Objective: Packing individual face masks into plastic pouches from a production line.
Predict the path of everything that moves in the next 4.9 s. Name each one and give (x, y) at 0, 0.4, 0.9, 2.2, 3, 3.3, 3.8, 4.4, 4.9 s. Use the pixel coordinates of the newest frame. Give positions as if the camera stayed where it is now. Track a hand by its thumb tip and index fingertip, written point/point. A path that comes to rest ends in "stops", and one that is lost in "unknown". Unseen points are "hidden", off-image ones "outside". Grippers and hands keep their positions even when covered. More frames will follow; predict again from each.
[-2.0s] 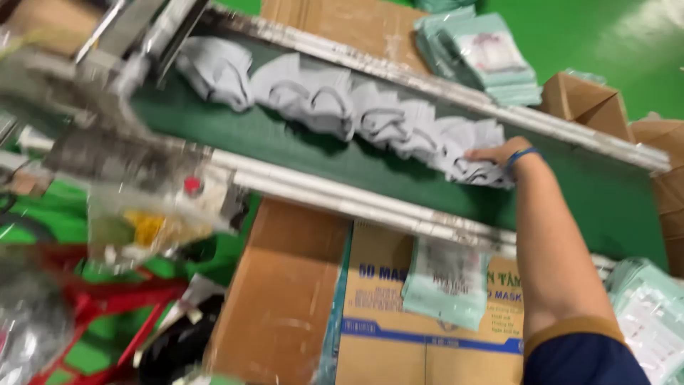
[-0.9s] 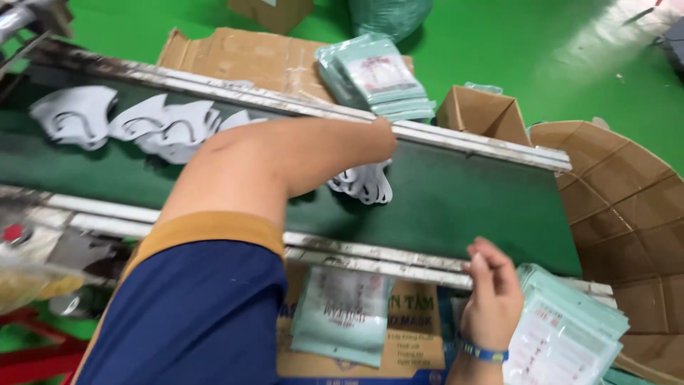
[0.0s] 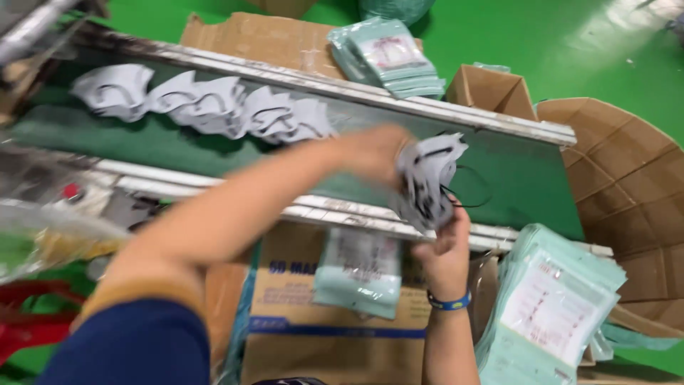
stack of grey face masks: (430, 180) (265, 287) (264, 291) (312, 336) (323, 309) (361, 288) (333, 354) (333, 381) (589, 232)
stack of grey face masks: (286, 118) (286, 118) (286, 118) (286, 118) (286, 118) (286, 118) (286, 118) (286, 118) (403, 126)
mint green plastic pouch: (359, 272) (359, 272) (359, 272) (368, 245) (376, 305) (381, 299) (331, 355) (334, 373) (594, 216)
left hand: (389, 200)/(408, 187) (252, 312)/(262, 245) (252, 316)/(251, 259) (309, 332)/(329, 284) (310, 312)/(328, 291) (338, 290)/(344, 278) (334, 368)/(338, 348) (318, 355)/(316, 341) (409, 168)/(423, 129)
right hand: (420, 235)/(443, 205) (280, 302)/(289, 269) (283, 306)/(291, 264) (361, 291)/(357, 277) (379, 289)/(366, 280) (333, 309)/(341, 276) (345, 354)/(338, 332) (366, 341)/(361, 341) (660, 223)/(655, 231)

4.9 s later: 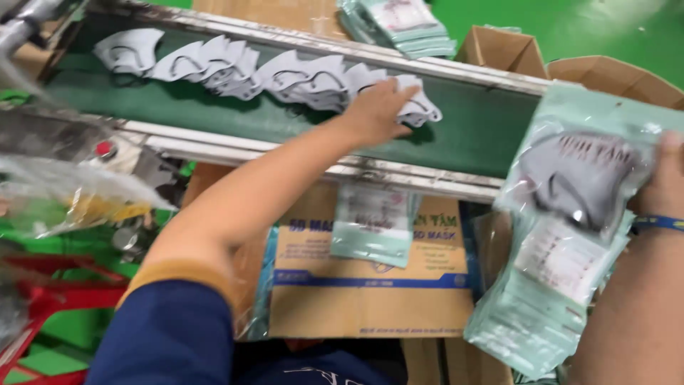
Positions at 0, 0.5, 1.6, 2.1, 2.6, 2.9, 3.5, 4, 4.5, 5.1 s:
stack of grey face masks: (579, 176) (548, 159) stops
stack of grey face masks: (398, 96) (450, 107) (298, 280) (294, 263) (343, 241) (313, 267) (338, 317) (323, 264) (336, 306) (332, 328)
mint green plastic pouch: (582, 160) (544, 154) stops
mint green plastic pouch: (373, 222) (373, 222) (373, 222) (373, 222) (373, 222) (373, 222) (364, 219) (385, 248) (337, 306) (330, 311)
left hand: (406, 138)/(416, 98) (431, 136)/(430, 123) (305, 286)/(309, 252) (296, 276)/(301, 251) (311, 294)/(309, 229) (292, 270)/(305, 242) (343, 311)/(353, 289) (327, 256)/(337, 243) (360, 317)/(369, 296) (338, 309)/(339, 263)
right hand: (642, 157)/(639, 168) (416, 188)/(453, 159) (318, 294)/(319, 253) (333, 285)/(333, 256) (339, 261)/(342, 236) (355, 272)/(367, 232) (367, 248)/(367, 236) (373, 255)/(367, 241) (317, 332)/(307, 294) (365, 298)/(360, 284)

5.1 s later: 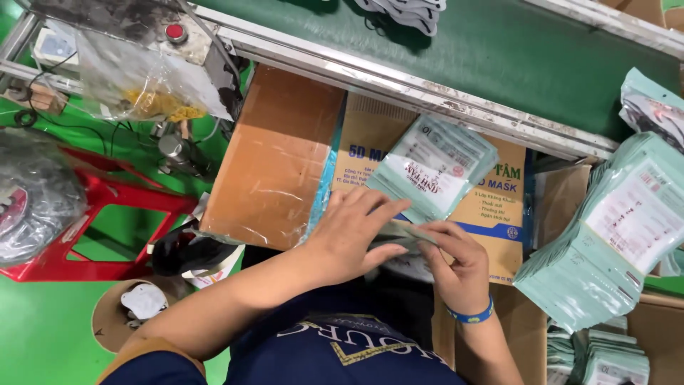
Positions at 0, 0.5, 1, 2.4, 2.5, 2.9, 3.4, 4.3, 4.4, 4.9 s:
stack of grey face masks: (406, 265) (411, 273) (412, 260) (667, 125) stops
stack of grey face masks: (404, 13) (404, 13) (404, 13) (474, 53) (469, 45) (497, 28) (307, 121) (299, 119) stops
stack of grey face masks: outside outside outside outside outside outside outside outside (414, 9) (386, 195)
mint green plastic pouch: (406, 248) (416, 264) (418, 249) (673, 124) stops
left hand: (395, 253)/(404, 206) (396, 243)/(391, 236) (400, 244)/(400, 221) (463, 98)/(469, 56) (463, 107)/(465, 56) (468, 86)/(477, 43) (298, 151)/(313, 124) (410, 77)/(424, 22) (415, 51)/outside (375, 218)/(373, 173)
right hand: (419, 246)/(415, 232) (446, 244)/(443, 231) (440, 246)/(439, 237) (505, 31)/(505, 70) (502, 22)/(497, 64) (491, 48)/(485, 50) (401, 150)/(403, 143) (413, 48)/(430, 21) (416, 67)/(426, 31) (403, 247)/(432, 175)

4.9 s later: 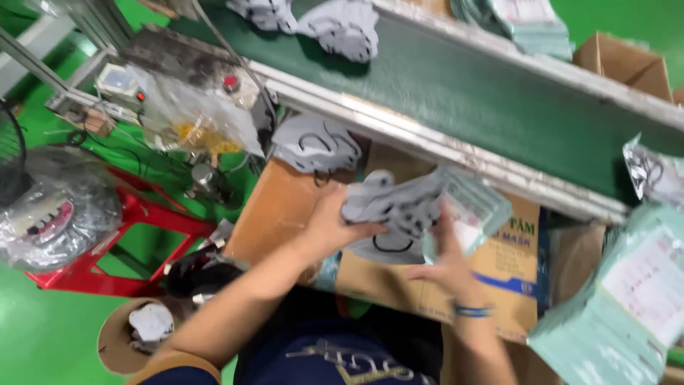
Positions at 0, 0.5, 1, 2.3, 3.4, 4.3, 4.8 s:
stack of grey face masks: (393, 212) (374, 241) (374, 270) (390, 294) (424, 269) (421, 306) (612, 142)
stack of grey face masks: (340, 29) (340, 29) (340, 29) (340, 29) (340, 29) (340, 29) (415, 69)
mint green plastic pouch: (468, 212) (468, 212) (468, 212) (444, 206) (418, 267) (423, 298) (622, 140)
left hand: (381, 239)/(382, 197) (362, 277)/(369, 212) (365, 276)/(380, 239) (391, 293)/(401, 260) (400, 285)/(416, 270) (425, 267)/(417, 260) (404, 97)/(430, 64)
right hand: (407, 270)/(438, 203) (375, 267)/(384, 244) (383, 284)/(387, 251) (421, 246)/(424, 240) (382, 298)/(387, 279) (473, 275)/(468, 264) (642, 185)/(653, 178)

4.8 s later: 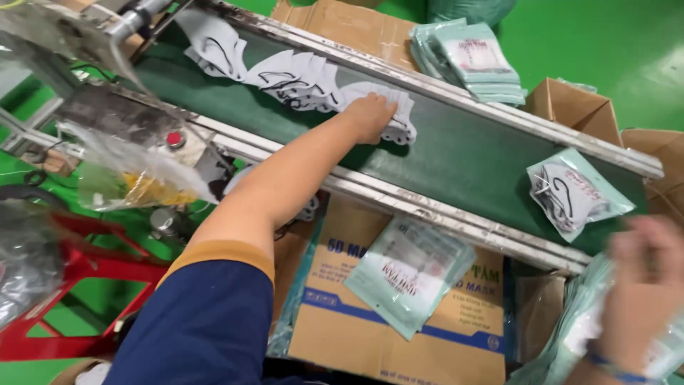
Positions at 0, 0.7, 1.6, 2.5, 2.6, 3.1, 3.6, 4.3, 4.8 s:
stack of grey face masks: (381, 111) (369, 272) (342, 329) (364, 344) (363, 330) (373, 299) (374, 321) outside outside
mint green plastic pouch: (408, 274) (408, 274) (408, 274) (410, 261) (402, 277) (395, 296) (376, 313) (363, 366) (365, 372)
left hand: (374, 136)/(397, 105) (351, 275)/(364, 215) (324, 352)/(333, 286) (363, 331)/(375, 316) (356, 314)/(370, 306) (371, 283)/(379, 270) (382, 316)/(393, 304) (361, 344)/(364, 322) (357, 341)/(348, 330)
right hand: (594, 237)/(604, 230) (378, 284)/(391, 253) (332, 352)/(342, 315) (412, 271)/(404, 260) (418, 275)/(407, 268) (382, 299)/(390, 271) (360, 347)/(357, 313) (392, 343)/(391, 333) (421, 350)/(415, 340)

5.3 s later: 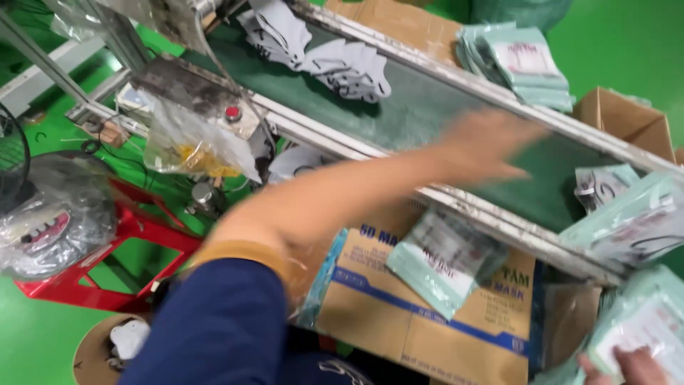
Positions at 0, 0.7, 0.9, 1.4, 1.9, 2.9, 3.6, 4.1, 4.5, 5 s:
stack of grey face masks: (347, 70) (431, 189) (395, 245) (362, 289) (382, 282) (389, 320) (411, 264) (407, 380) (391, 353) (403, 350)
mint green plastic pouch: (444, 260) (444, 260) (444, 260) (444, 260) (444, 260) (446, 241) (444, 268) (405, 375) (392, 342) (410, 343)
left hand: (516, 172)/(537, 124) (416, 199)/(434, 152) (366, 274)/(382, 203) (344, 278)/(363, 254) (364, 283)/(372, 252) (384, 318)/(411, 271) (404, 269)/(406, 259) (394, 368)/(407, 357) (383, 324)/(385, 299) (378, 313)/(375, 306)
right hand: (625, 352)/(628, 339) (382, 243)/(429, 208) (395, 273)/(403, 251) (367, 296)/(389, 254) (375, 293)/(384, 265) (424, 264)/(428, 253) (403, 281)/(416, 251) (398, 334)/(401, 309) (409, 323)/(410, 321) (438, 325)/(435, 316)

